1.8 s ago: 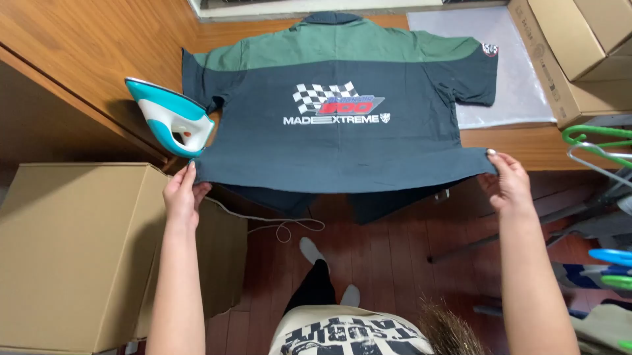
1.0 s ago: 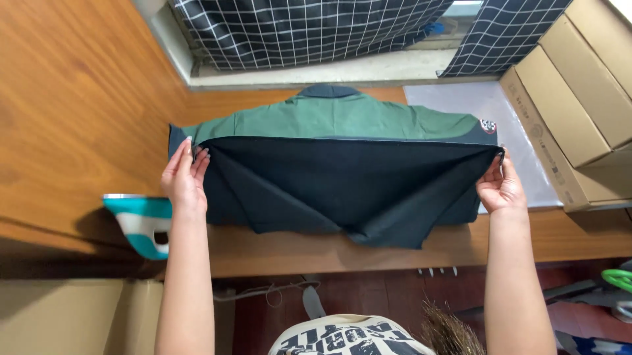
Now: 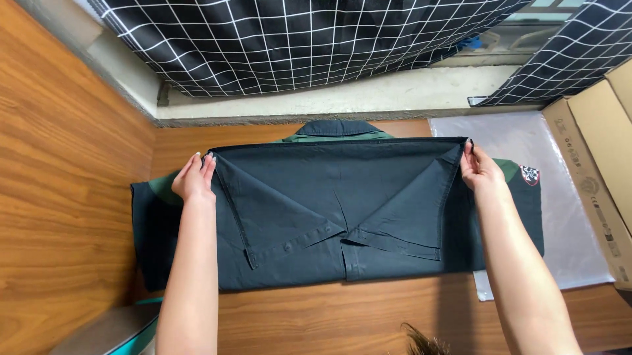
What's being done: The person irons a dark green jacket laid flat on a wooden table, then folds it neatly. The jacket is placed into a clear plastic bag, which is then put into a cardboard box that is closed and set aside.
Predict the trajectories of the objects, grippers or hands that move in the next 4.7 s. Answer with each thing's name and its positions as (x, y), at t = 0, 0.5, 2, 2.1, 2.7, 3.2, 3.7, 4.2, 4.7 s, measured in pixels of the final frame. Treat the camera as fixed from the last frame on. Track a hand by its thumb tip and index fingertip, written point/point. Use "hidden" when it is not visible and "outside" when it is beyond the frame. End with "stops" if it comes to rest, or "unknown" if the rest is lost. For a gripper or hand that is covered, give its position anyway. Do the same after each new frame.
dark green jacket: (336, 207) (343, 204) (347, 226) (347, 224) (343, 221) (342, 215) stops
left hand: (198, 155)/(195, 154) (214, 164)/(196, 162) (300, 181)/(302, 172) (312, 183)/(310, 170) (343, 213)/(339, 188) (332, 202)/(333, 181) stops
right hand: (471, 143)/(471, 142) (482, 155)/(486, 150) (441, 248)/(450, 231) (441, 249)/(450, 231) (444, 237)/(444, 241) (392, 166)/(378, 163) (336, 196)/(346, 179) (339, 182)/(350, 187) (339, 177)/(344, 181)

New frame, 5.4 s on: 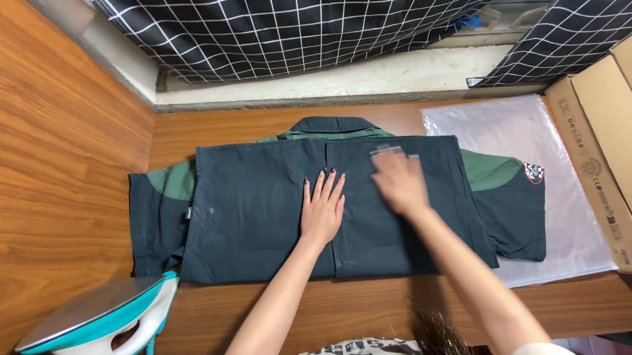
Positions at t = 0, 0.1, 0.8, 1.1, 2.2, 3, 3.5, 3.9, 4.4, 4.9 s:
left hand: (342, 198)/(344, 176) (343, 199)/(345, 177) (352, 224)/(353, 202) (355, 226)/(353, 203) (320, 194)/(320, 173) (233, 150)/(213, 136) (323, 161)/(319, 145) (328, 144)/(319, 138) (329, 137)/(326, 135) (331, 138)/(327, 137)
right hand: (376, 174)/(374, 156) (425, 166)/(427, 147) (394, 229)/(391, 209) (468, 211)/(491, 190) (321, 191)/(314, 170) (321, 186)/(317, 163) (331, 165)/(331, 149) (336, 164)/(336, 149) (341, 149)/(347, 139) (337, 142)/(343, 139)

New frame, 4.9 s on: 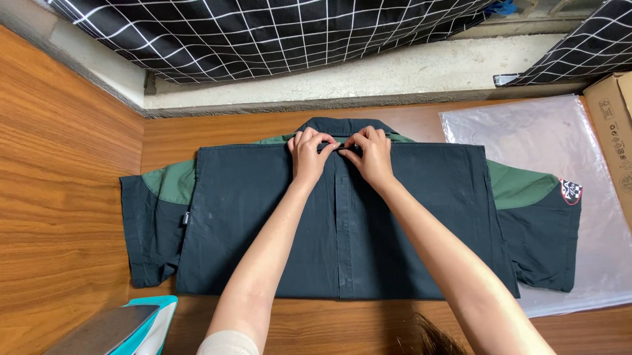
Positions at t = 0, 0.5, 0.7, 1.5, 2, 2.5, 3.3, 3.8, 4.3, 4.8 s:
dark green jacket: (346, 214) (342, 214) (341, 213) (346, 211) (349, 211) (350, 210) (354, 219) (353, 224) stops
teal and white iron: (126, 330) (126, 330) (126, 330) (126, 330) (126, 330) (126, 330) (126, 330) (126, 330) (123, 323) (125, 287)
left hand: (336, 146)/(332, 145) (334, 146)/(323, 142) (330, 159)/(326, 150) (257, 169)/(251, 151) (325, 177)/(320, 159) (289, 180)/(278, 159) (250, 262)/(221, 244) (179, 335)/(177, 324) outside (111, 342)/(111, 347)
right hand: (343, 152)/(350, 148) (334, 163)/(336, 154) (333, 167)/(333, 154) (328, 176)/(334, 153) (337, 174)/(335, 153) (336, 174)/(335, 153) (309, 250)/(305, 219) (315, 250)/(309, 223) stops

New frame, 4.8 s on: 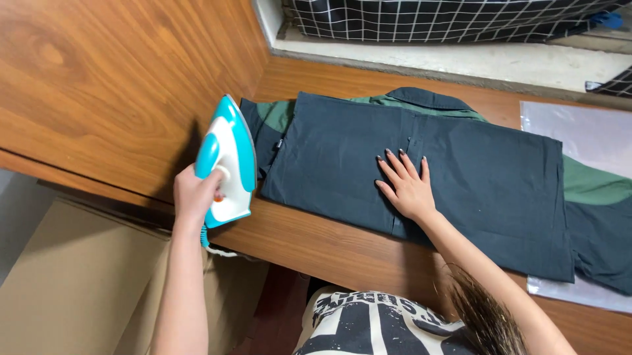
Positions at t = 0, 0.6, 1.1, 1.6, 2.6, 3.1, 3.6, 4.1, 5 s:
teal and white iron: (226, 163) (366, 194) (307, 183) (286, 183) (313, 165) (362, 157) (300, 134) (320, 136) (268, 138)
left hand: (221, 175)/(219, 181) (390, 167)/(378, 181) (308, 158)/(304, 172) (287, 158)/(282, 173) (329, 147)/(316, 154) (375, 129)/(366, 142) (309, 108)/(299, 118) (330, 113)/(322, 126) (288, 114)/(273, 113)
right hand: (378, 182)/(378, 161) (396, 174)/(394, 158) (387, 181)/(390, 158) (386, 180)/(390, 158) (395, 167)/(396, 152) (394, 155)/(395, 137) stops

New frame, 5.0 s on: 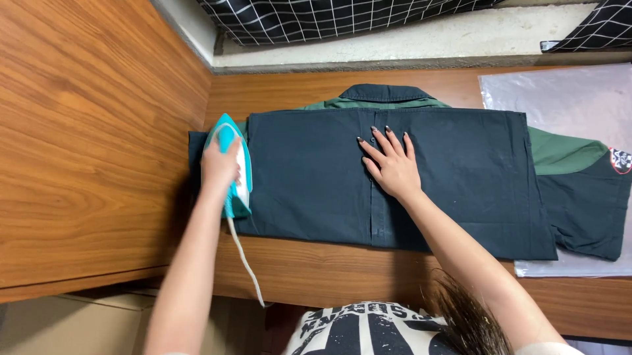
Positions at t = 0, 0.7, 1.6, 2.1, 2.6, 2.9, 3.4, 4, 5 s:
teal and white iron: (229, 166) (334, 220) (252, 213) (306, 212) (233, 216) (213, 204) (319, 195) (234, 189) (280, 234)
left hand: (242, 140)/(227, 140) (340, 196)/(335, 211) (266, 194)/(258, 203) (306, 188)/(304, 201) (224, 194)/(221, 206) (238, 179)/(220, 184) (323, 170)/(316, 179) (227, 160)/(221, 172) (273, 215)/(272, 227)
right hand: (363, 158)/(360, 142) (359, 199)/(357, 179) (359, 200)/(355, 180) (364, 196)/(355, 179) stops

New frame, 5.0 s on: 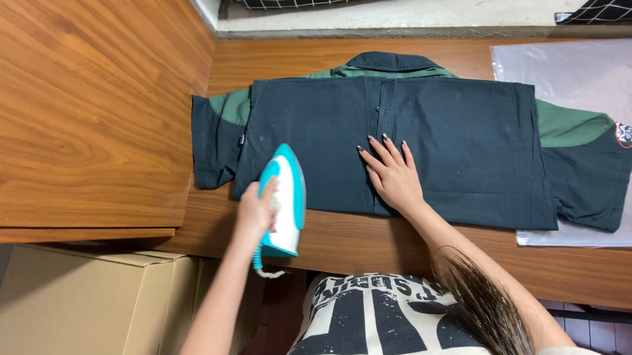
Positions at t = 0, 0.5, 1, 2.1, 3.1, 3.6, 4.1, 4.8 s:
teal and white iron: (281, 201) (259, 190) (394, 188) (475, 199) (424, 157) (506, 151) (514, 169) (512, 211)
left hand: (275, 181)/(274, 194) (265, 170)/(258, 177) (415, 165)/(407, 174) (383, 163)/(390, 145) (390, 125)/(394, 108) stops
right hand: (368, 167)/(359, 151) (373, 165)/(372, 149) (440, 176)/(431, 160) (487, 188)/(495, 161) (425, 141)/(428, 119) (528, 135)/(535, 117) (523, 159)/(535, 137) (531, 206)/(542, 183)

